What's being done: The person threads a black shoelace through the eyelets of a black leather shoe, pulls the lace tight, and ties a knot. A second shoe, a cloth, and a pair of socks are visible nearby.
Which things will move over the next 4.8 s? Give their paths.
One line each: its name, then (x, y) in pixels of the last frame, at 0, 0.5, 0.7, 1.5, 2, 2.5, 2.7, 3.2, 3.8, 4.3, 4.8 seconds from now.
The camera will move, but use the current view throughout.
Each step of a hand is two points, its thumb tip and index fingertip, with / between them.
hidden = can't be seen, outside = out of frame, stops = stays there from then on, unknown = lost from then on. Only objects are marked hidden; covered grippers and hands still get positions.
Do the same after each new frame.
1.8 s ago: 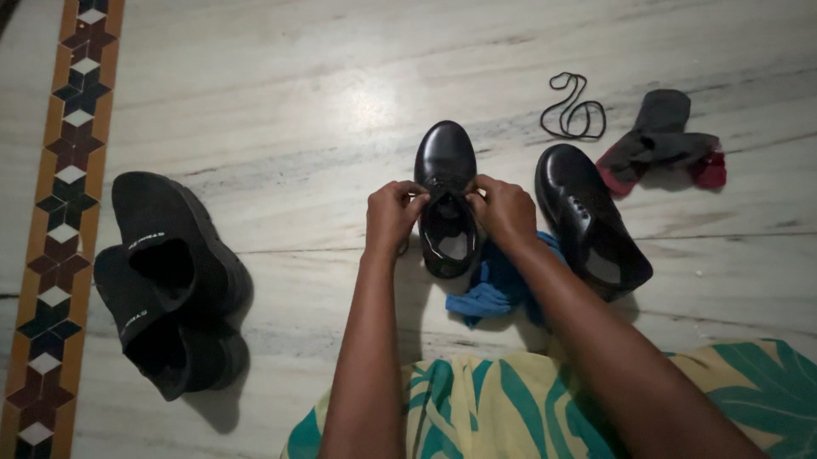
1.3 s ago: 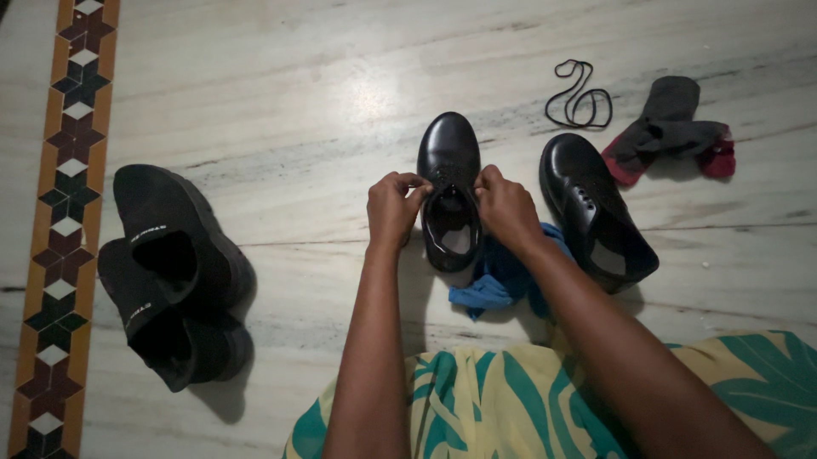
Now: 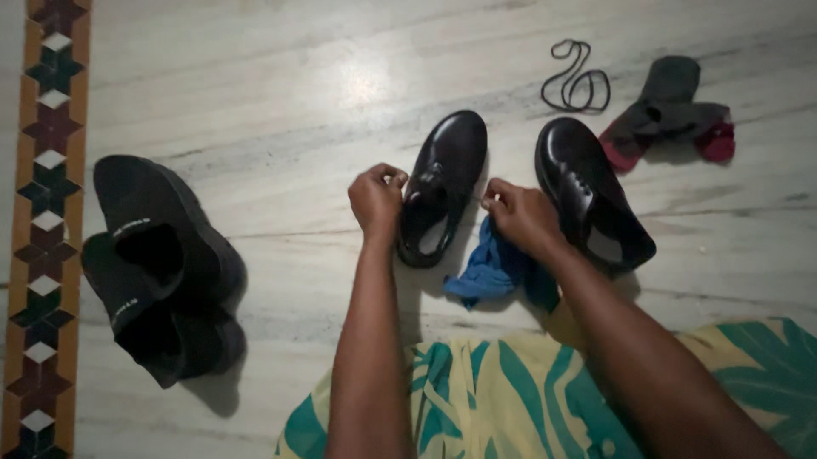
black leather shoe: (442, 189) (438, 191) (440, 191) (443, 217) (437, 206) (436, 204) (435, 203) stops
black shoelace: (442, 186) (442, 191) (443, 192) (436, 196) (428, 153) (428, 175) (428, 175) (431, 178) (453, 144) (429, 169) (432, 174)
left hand: (401, 173)/(397, 172) (403, 178)/(398, 179) (407, 181)/(402, 184) (432, 212)/(430, 208) (426, 180)/(431, 181) (420, 168)/(431, 183) (417, 165)/(429, 179) (420, 191)/(416, 193) (432, 187)/(428, 186) (431, 183)/(425, 186) (434, 181)/(428, 177)
right hand: (483, 200)/(490, 197) (473, 219)/(475, 213) (468, 219)/(469, 211) (438, 186)/(439, 185) (447, 170)/(433, 151) (435, 189)/(438, 181) (439, 185)/(447, 179) (451, 201)/(447, 190) (490, 106)/(505, 81) (442, 194)/(435, 166) (439, 198)/(444, 191)

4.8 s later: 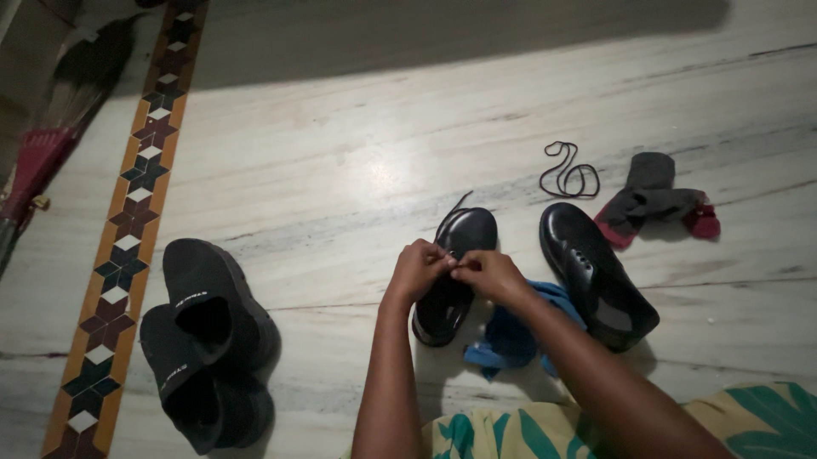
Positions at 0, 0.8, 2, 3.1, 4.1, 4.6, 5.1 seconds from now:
black shoelace: (452, 255) (467, 265) (460, 267) (459, 268) (461, 265) (464, 262) (456, 264)
left hand: (454, 261)/(448, 258) (437, 261)/(436, 258) (434, 258)/(434, 255) (437, 264)/(428, 268) (435, 231)/(442, 238) (440, 234)/(441, 234) (436, 262)/(445, 256)
right hand: (458, 277)/(462, 270) (576, 263)/(573, 257) (492, 293)/(493, 284) (501, 286)/(498, 279) (524, 277)/(521, 274) (523, 264)/(526, 259) (480, 284)/(472, 271)

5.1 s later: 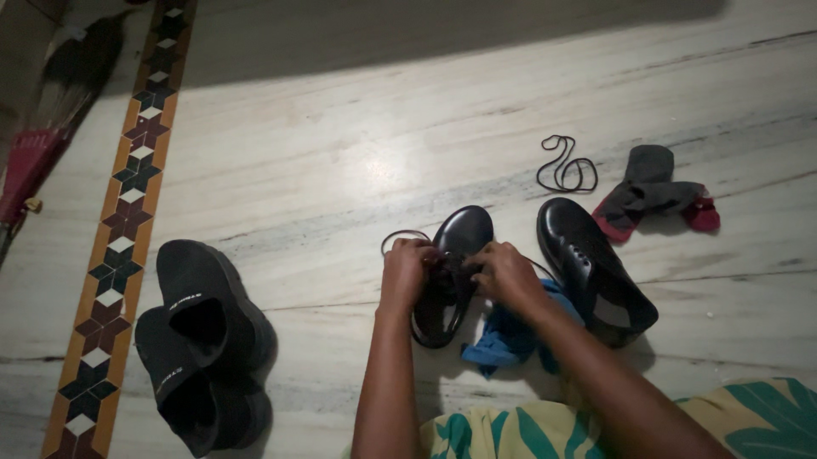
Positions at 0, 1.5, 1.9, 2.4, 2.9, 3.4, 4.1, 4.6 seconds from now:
black shoelace: (452, 261) (457, 268) (458, 269) (460, 251) (464, 241) (463, 228) (463, 231) (458, 236)
left hand: (432, 260)/(440, 254) (412, 255)/(416, 268) (419, 242)/(421, 244) (444, 240)/(445, 236) (459, 239)/(459, 233) (450, 222)/(453, 219) (460, 228)/(462, 221) (451, 251)/(454, 239)
right hand: (476, 282)/(468, 268) (533, 283)/(530, 277) (540, 291)/(535, 288) (507, 253)/(511, 255) (471, 247)/(471, 246) (480, 225)/(471, 230) (462, 234)/(451, 231) (463, 231)/(454, 231)

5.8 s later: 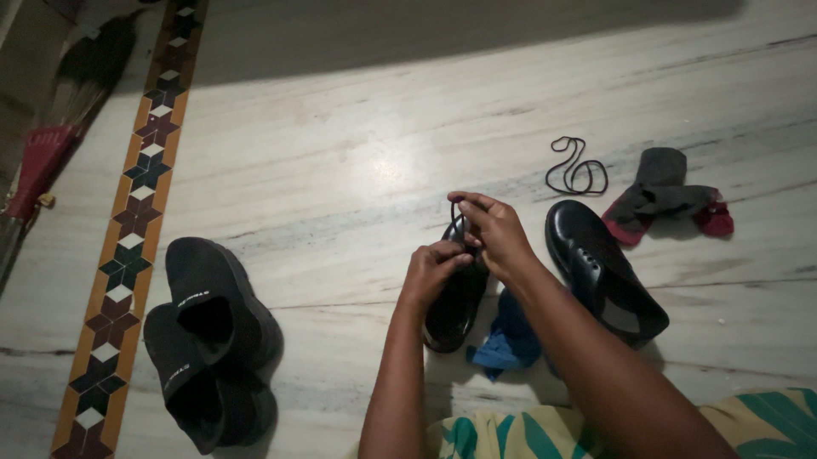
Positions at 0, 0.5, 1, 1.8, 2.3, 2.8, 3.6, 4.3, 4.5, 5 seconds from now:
black shoelace: (461, 235) (453, 233) (451, 239) (453, 238) (466, 250) (471, 255) (457, 265) stops
left hand: (467, 259)/(467, 254) (456, 247)/(456, 250) (455, 247)/(451, 240) (453, 246)/(448, 242) (454, 254)/(457, 251) (461, 269)/(462, 258) (452, 268)/(451, 263) (449, 266)/(449, 276) (450, 265)/(452, 275) (442, 264)/(442, 257)
right hand: (461, 206)/(450, 199) (470, 245)/(465, 240) (464, 255)/(465, 251) (458, 254)/(456, 248) (465, 252)/(457, 250) (459, 269)/(464, 247) (458, 271)/(465, 258) (469, 269)/(463, 258) (461, 279)/(465, 265) (476, 276)/(479, 271)

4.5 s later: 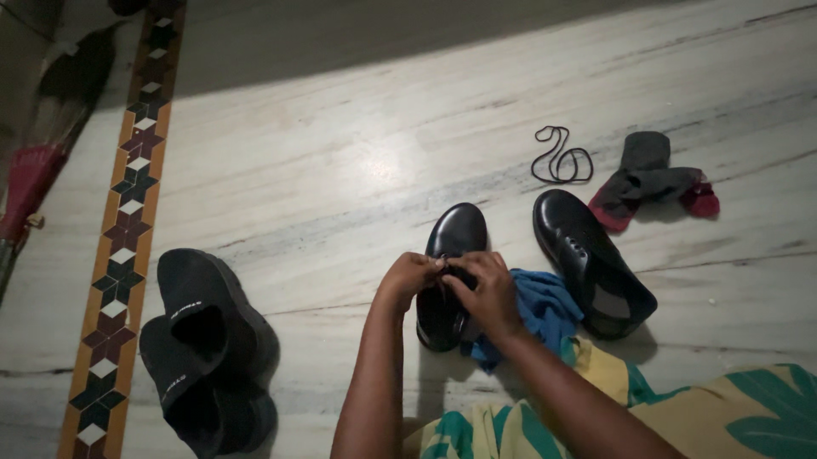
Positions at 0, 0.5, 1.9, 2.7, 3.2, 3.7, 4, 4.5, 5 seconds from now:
left hand: (443, 262)/(445, 271) (434, 261)/(433, 254) (447, 280)/(439, 271) (436, 293)/(428, 289) (435, 295)/(436, 283) (448, 282)/(436, 272) (455, 281)/(438, 256) (447, 281)/(439, 270) (434, 288)/(431, 282)
right hand: (451, 276)/(454, 261) (467, 272)/(470, 266) (477, 279)/(480, 273) (459, 254)/(463, 254) (468, 246)/(475, 242) (462, 271)/(468, 273) (461, 274)/(463, 270) (461, 270)/(462, 263) (466, 267)/(467, 263)

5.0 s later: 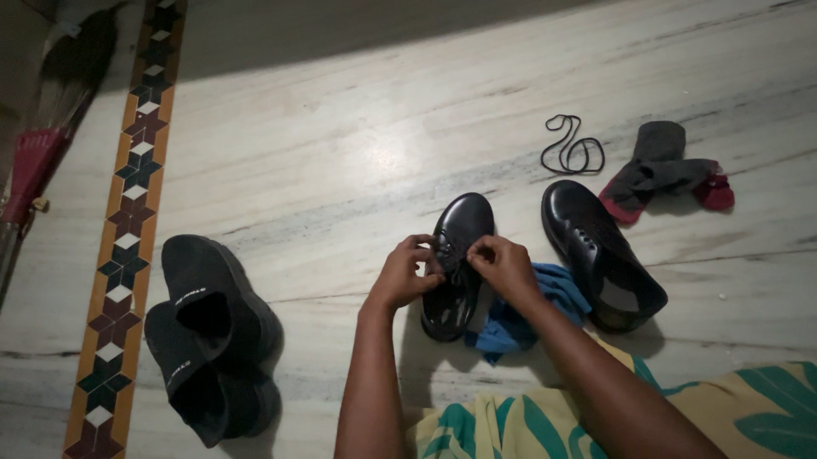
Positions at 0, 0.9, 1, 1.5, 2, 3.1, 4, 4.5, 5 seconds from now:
left hand: (438, 279)/(435, 273) (457, 285)/(454, 261) (455, 287)/(451, 272) (446, 290)/(438, 278) (437, 282)/(433, 268) (451, 269)/(447, 263) (444, 266)/(447, 265) (449, 275)/(448, 271) (451, 270)/(444, 266)
right hand: (470, 258)/(471, 254) (470, 261)/(474, 255) (472, 260)/(474, 255) (472, 257)/(473, 253) (470, 257)/(473, 253) (466, 248)/(472, 250) (479, 273)/(483, 267) (471, 257)/(477, 259) (474, 253)/(483, 245)

